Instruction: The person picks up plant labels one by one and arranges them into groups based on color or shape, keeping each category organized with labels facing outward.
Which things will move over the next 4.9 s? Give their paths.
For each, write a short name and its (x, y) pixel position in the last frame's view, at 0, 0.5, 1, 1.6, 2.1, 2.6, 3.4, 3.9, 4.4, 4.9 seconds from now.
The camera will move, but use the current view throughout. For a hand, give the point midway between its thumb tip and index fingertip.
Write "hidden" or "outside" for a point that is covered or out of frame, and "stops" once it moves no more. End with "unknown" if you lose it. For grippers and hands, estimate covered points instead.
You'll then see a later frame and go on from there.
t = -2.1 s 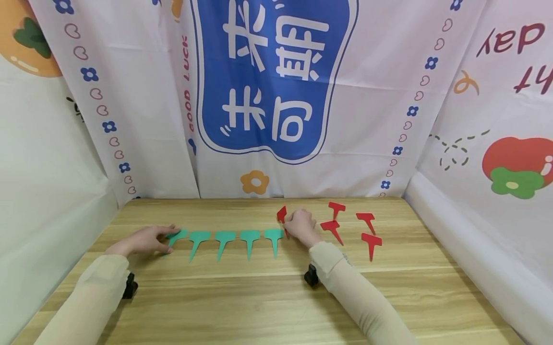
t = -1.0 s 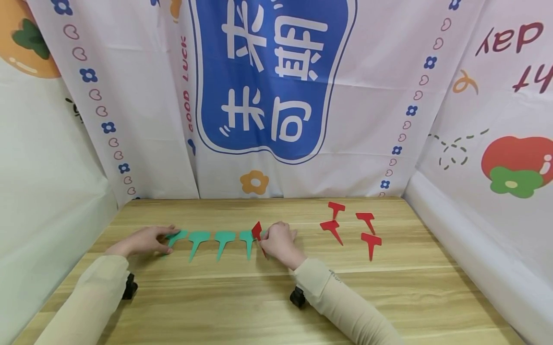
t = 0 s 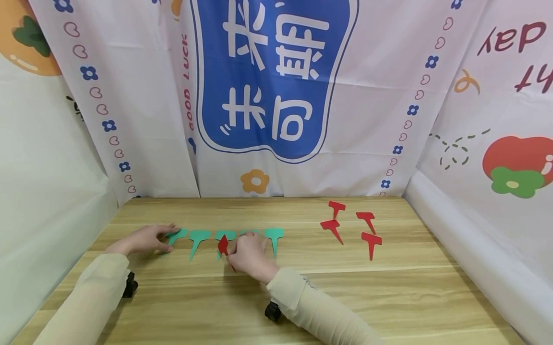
red T-shaped plant label: (225, 248) (209, 255) (198, 259) (189, 264) (186, 266) (182, 267) (172, 271) (162, 274) stops
right hand: (224, 260) (210, 266) (200, 270) (191, 274) (185, 273) (181, 273) (169, 277) (158, 277) (156, 277) (159, 282)

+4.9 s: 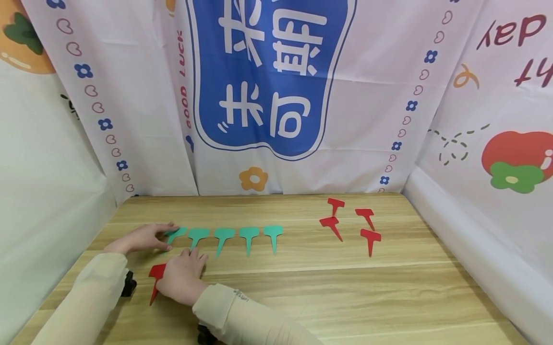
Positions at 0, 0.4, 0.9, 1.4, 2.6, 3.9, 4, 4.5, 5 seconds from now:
left hand: (170, 237) (170, 237) (170, 238) (170, 238) (166, 236) (167, 254) (167, 256) (164, 266) (163, 274)
right hand: (158, 281) (167, 275) (190, 257) (212, 245) (261, 227) (309, 219) (312, 219) (327, 219) (333, 221)

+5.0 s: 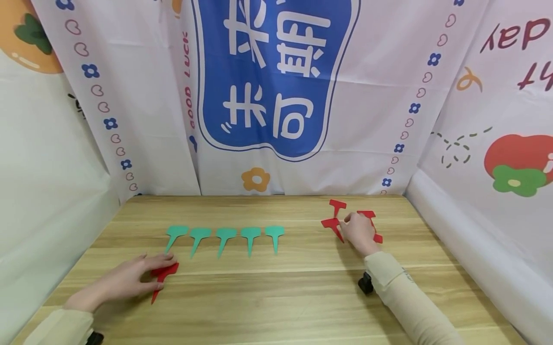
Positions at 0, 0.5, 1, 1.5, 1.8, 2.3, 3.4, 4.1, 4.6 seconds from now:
right hand: (335, 222) (332, 231) (331, 231) stops

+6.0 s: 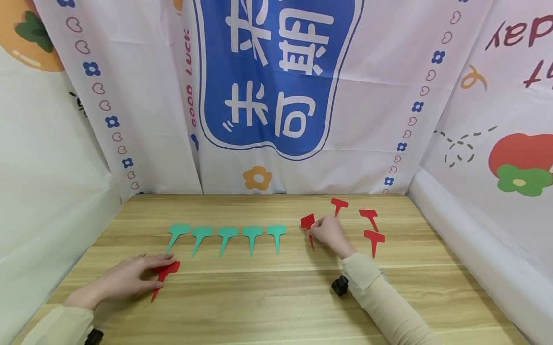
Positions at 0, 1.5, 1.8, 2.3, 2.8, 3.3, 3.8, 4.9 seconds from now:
red T-shaped plant label: (308, 225) (270, 240) (260, 243) (245, 249) (230, 253) (217, 258) (208, 263) (197, 267)
right hand: (305, 234) (267, 249) (258, 252) (242, 255) (225, 261) (213, 266) (208, 271) (197, 271)

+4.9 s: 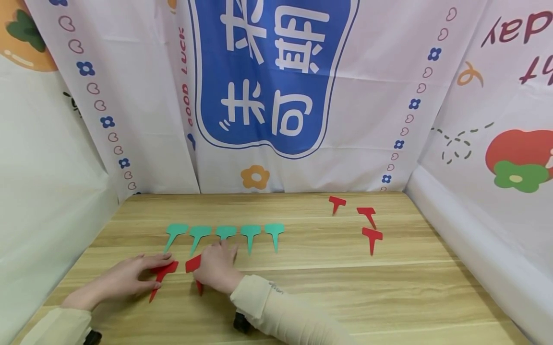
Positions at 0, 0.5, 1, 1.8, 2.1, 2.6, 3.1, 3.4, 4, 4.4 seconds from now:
right hand: (194, 271) (191, 270) (187, 274) (192, 268) (197, 254) (220, 239) (246, 229) (262, 223) (289, 215) (306, 209)

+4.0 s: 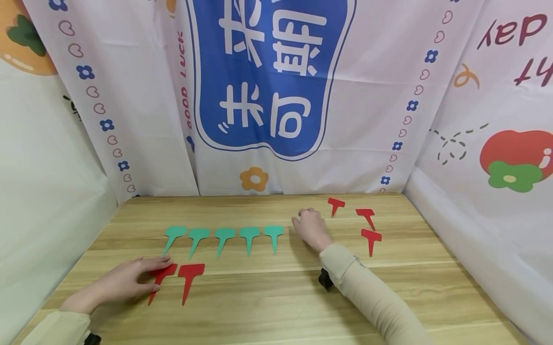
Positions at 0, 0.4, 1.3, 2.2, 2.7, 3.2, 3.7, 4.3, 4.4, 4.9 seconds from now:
right hand: (288, 217) (305, 210) (328, 208) (331, 209) (332, 209) (329, 210) (325, 211) stops

